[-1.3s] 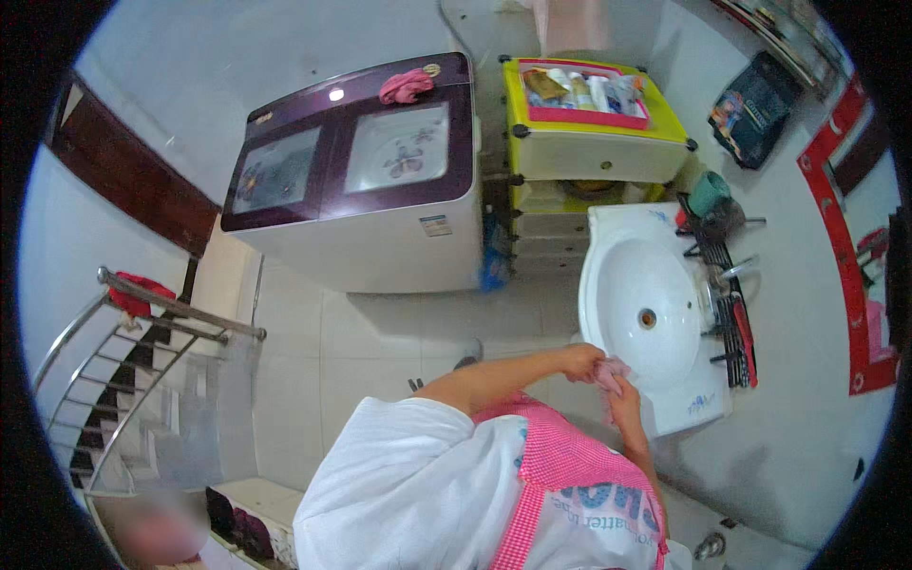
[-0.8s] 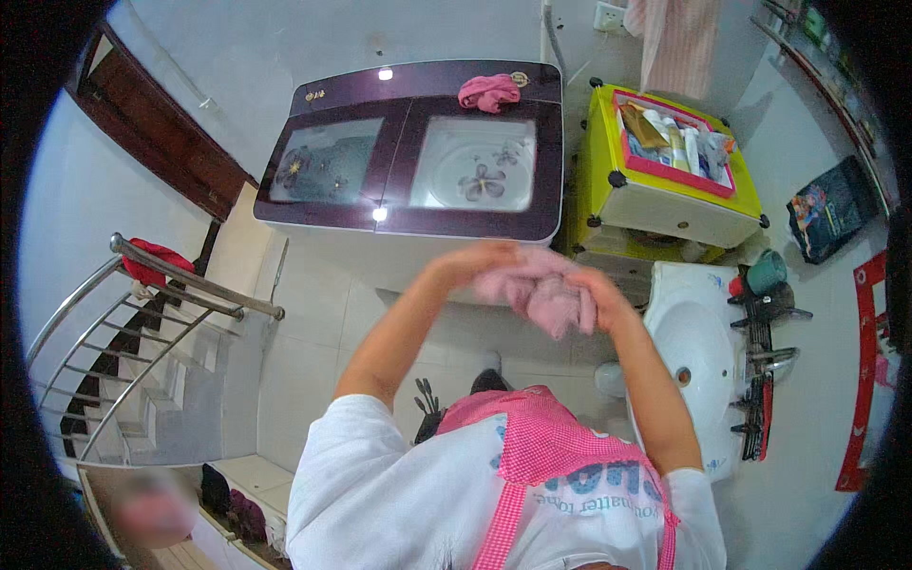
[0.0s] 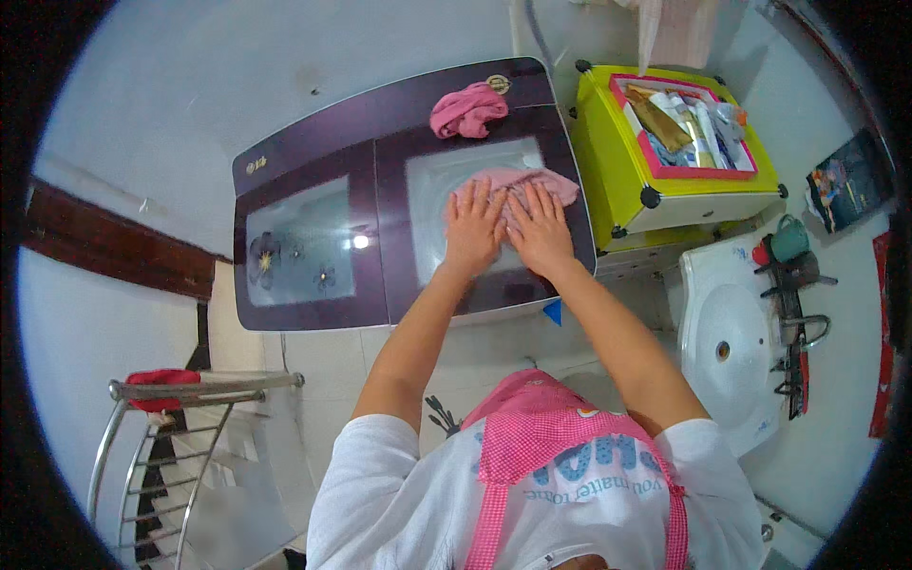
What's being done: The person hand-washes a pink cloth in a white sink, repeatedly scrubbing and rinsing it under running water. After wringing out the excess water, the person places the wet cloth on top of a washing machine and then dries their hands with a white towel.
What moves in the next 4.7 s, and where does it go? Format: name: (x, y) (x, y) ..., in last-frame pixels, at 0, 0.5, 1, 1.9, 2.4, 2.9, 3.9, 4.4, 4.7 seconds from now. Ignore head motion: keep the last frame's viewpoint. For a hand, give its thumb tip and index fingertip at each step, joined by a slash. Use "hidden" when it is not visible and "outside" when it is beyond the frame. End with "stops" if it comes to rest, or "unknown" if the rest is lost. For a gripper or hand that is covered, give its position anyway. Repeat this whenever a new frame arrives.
light pink cloth: (516, 194) (519, 190) (496, 195) stops
white towel with pink stripes: (675, 31) (675, 31) (675, 31) (675, 31) (675, 31) (675, 31) (675, 31) (675, 31) outside
left hand: (503, 223)/(503, 191) (478, 203)/(486, 172) (661, 262)/(666, 252) (756, 324)/(765, 337) (748, 342)/(746, 346) (752, 363)/(745, 357) (677, 315)/(682, 299) (642, 176)/(642, 166) (642, 97)/(638, 92)
right hand: (512, 229)/(512, 196) (549, 238)/(552, 216) (756, 385)/(752, 378) (759, 324)/(755, 329) (757, 358)/(756, 350) (769, 375)/(787, 361) (711, 326)/(712, 316) (665, 105)/(667, 81) (638, 54)/(640, 34)

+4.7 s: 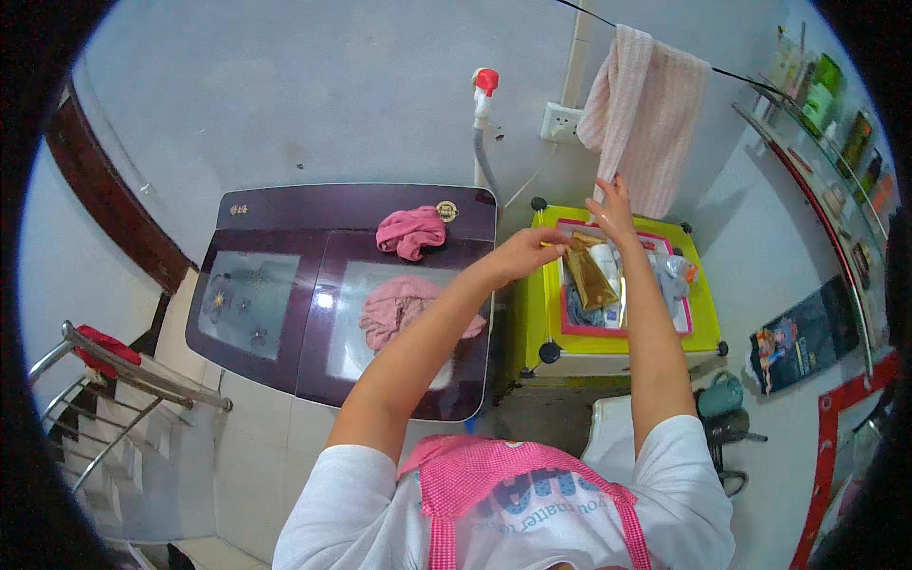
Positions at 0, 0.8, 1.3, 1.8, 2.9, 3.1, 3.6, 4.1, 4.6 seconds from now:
white towel with pink stripes: (646, 118) (625, 122) (630, 119) (647, 136) (642, 134) (656, 152) (656, 151) (659, 149) (665, 148)
left hand: (566, 253)/(569, 244) (572, 148)/(589, 148) (594, 153)/(583, 157) (620, 123)/(631, 114) (626, 195)/(593, 154) (640, 179)/(637, 182) (628, 162)/(619, 159) (641, 170)/(653, 140) (686, 172)/(681, 129)
right hand: (590, 201)/(600, 179) (621, 144)/(603, 161) (583, 167)/(584, 156) (622, 175)/(616, 148) (603, 189)/(617, 178) (614, 211)/(612, 186) (606, 204)/(623, 181) (641, 183)/(624, 158) (619, 189)/(618, 165)

